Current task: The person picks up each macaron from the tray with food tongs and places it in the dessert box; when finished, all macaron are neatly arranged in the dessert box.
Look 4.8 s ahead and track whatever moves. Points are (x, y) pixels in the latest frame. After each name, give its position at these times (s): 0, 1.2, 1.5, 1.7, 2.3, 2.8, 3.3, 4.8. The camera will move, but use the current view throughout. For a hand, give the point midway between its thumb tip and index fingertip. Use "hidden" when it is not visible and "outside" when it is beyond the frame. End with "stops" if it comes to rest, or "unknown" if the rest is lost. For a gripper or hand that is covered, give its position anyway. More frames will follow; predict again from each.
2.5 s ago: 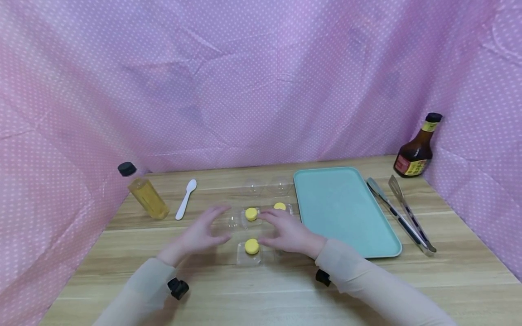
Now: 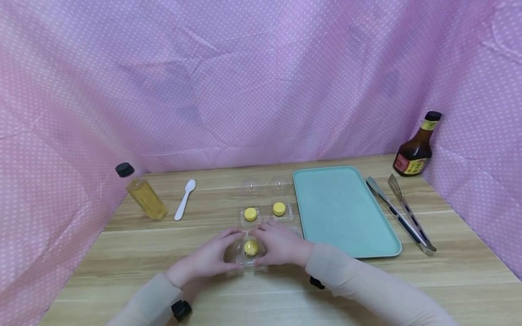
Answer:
left hand: (241, 253) (244, 248) (242, 248) (243, 248) (242, 251) (242, 250) (236, 226) (249, 184)
right hand: (248, 253) (250, 251) (251, 247) (252, 249) (250, 252) (251, 251) (254, 243) (292, 226)

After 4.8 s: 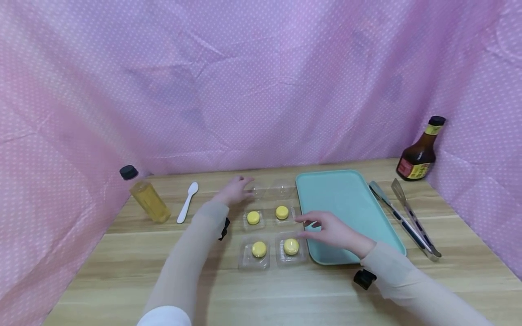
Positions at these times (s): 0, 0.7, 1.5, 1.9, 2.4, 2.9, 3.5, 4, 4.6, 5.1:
clear plastic dome lid: (254, 190) (251, 190) (241, 194) (239, 194) (235, 196) (237, 192) (252, 207) (254, 216) stops
left hand: (252, 187) (247, 191) (235, 195) (233, 197) (232, 197) (236, 193) (249, 207) (251, 214) stops
right hand: (296, 230) (299, 228) (299, 206) (296, 207) (294, 204) (284, 200) (266, 208) (259, 213) (257, 216) (257, 217)

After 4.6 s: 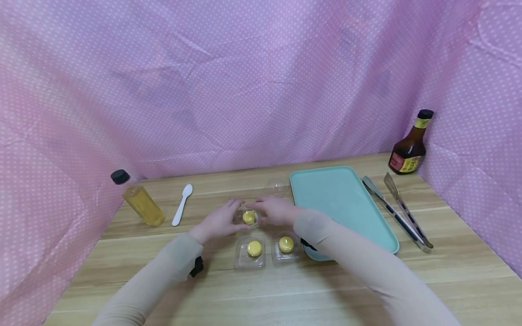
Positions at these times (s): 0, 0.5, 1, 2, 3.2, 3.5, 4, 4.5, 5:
right hand: (250, 215) (250, 216) (250, 216) (251, 214) (281, 187) (279, 188) (275, 190) stops

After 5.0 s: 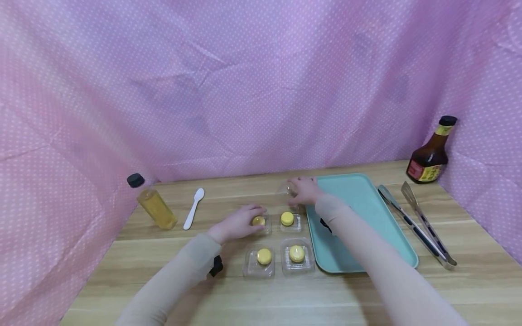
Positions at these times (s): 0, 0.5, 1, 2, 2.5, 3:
clear plastic dome lid: (289, 190) (291, 192) (289, 203) (289, 216) stops
left hand: (264, 221) (264, 220) (269, 207) (282, 217) stops
right hand: (286, 193) (289, 192) (291, 205) (294, 218) stops

